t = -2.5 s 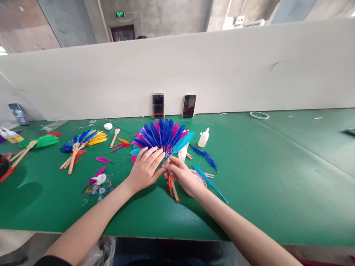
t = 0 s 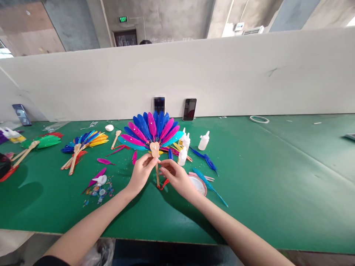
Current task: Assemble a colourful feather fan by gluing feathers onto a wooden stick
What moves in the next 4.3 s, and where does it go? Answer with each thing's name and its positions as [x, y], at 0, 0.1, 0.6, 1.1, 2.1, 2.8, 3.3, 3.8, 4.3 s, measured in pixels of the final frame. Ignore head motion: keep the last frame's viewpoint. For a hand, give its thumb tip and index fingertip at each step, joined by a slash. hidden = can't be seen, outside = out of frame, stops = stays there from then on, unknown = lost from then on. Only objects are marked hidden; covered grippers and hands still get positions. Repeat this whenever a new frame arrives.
blue, pink and teal feather fan: [154, 140] [154, 140] [154, 141] [153, 141] [152, 139] [152, 138] [151, 138] [147, 136] [143, 135]
left hand: [159, 157]/[159, 160] [159, 157]/[159, 160] [159, 158]/[159, 160] [158, 156]/[158, 159] [158, 156]/[158, 159] [157, 155]/[157, 158] [157, 156]/[157, 159] [153, 153]/[155, 155] [151, 151]/[152, 153]
right hand: [161, 168]/[159, 165] [160, 170]/[158, 167] [162, 167]/[163, 170] [164, 165]/[168, 168] [164, 167]/[165, 169] [163, 168]/[167, 172] [163, 169]/[168, 173] [160, 171]/[161, 174] [152, 184]/[159, 193]

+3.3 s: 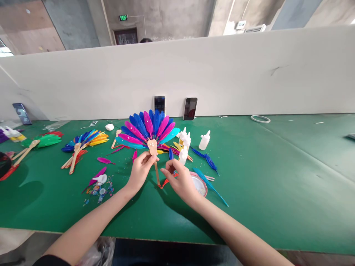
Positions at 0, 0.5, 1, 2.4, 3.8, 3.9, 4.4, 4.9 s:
blue, pink and teal feather fan: [151, 137] [147, 135] [143, 134] [153, 138] [164, 149] [164, 149] stops
left hand: [157, 155]/[157, 158] [153, 152]/[155, 155] [151, 151]/[152, 152] [159, 156]/[158, 156] [171, 169]/[165, 172] [171, 171]/[167, 173] [167, 173]/[169, 167] [166, 170]/[166, 156]
right hand: [163, 168]/[168, 172] [160, 170]/[161, 174] [152, 184]/[159, 192] [157, 174]/[156, 175] [164, 164]/[165, 168] [164, 164]/[166, 168] [169, 162]/[171, 164] [167, 165]/[167, 163]

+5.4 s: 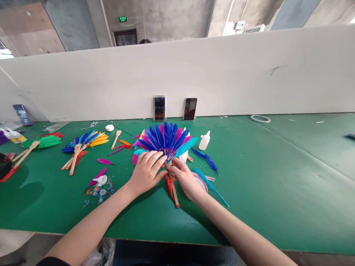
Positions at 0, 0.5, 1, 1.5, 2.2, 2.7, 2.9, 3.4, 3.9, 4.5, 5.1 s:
blue, pink and teal feather fan: [166, 149] [166, 149] [165, 149] [164, 149] [163, 150] [163, 150] [163, 150] [163, 150] [163, 150] [161, 150] [158, 151]
left hand: [167, 170]/[167, 157] [166, 170]/[167, 158] [168, 172]/[169, 158] [167, 172]/[168, 158] [166, 171]/[169, 159] [168, 173]/[170, 160] [168, 174]/[170, 160] [168, 173]/[170, 160] [168, 174]/[170, 159] [159, 152]/[162, 139] [156, 130]/[159, 127]
right hand: [167, 166]/[165, 163] [167, 167]/[166, 164] [168, 170]/[168, 168] [168, 171]/[170, 169] [167, 171]/[167, 169] [167, 172]/[170, 170] [168, 172]/[168, 169] [167, 172]/[169, 169] [168, 172]/[168, 170] [164, 172]/[162, 168] [164, 174]/[163, 170]

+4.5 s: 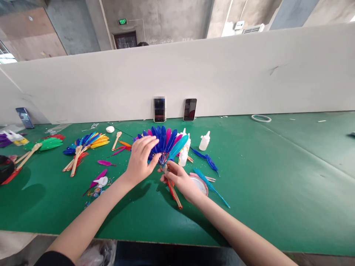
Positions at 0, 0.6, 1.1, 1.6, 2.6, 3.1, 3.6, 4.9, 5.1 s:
left hand: [159, 153]/[161, 140] [155, 131]/[158, 129] [157, 130]/[161, 129] [164, 148]/[170, 144] [165, 167]/[169, 159] unknown

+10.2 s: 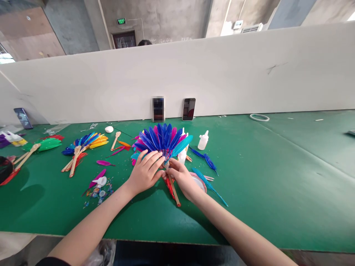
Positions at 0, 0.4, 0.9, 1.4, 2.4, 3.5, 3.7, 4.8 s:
blue, pink and teal feather fan: [164, 149] [164, 149] [164, 149] [164, 149] [164, 149] [153, 157] [152, 158] [159, 153]
left hand: [163, 170]/[166, 158] [163, 170]/[166, 159] [163, 169]/[166, 158] [165, 172]/[168, 160] [164, 171]/[168, 160] [134, 141]/[133, 138] [135, 142]/[135, 143] [158, 166]/[163, 161]
right hand: [167, 171]/[166, 167] [167, 171]/[166, 168] [167, 171]/[166, 167] [166, 171]/[166, 167] [166, 171]/[166, 168] [161, 177]/[158, 175] [160, 178]/[157, 176] [165, 174]/[162, 170]

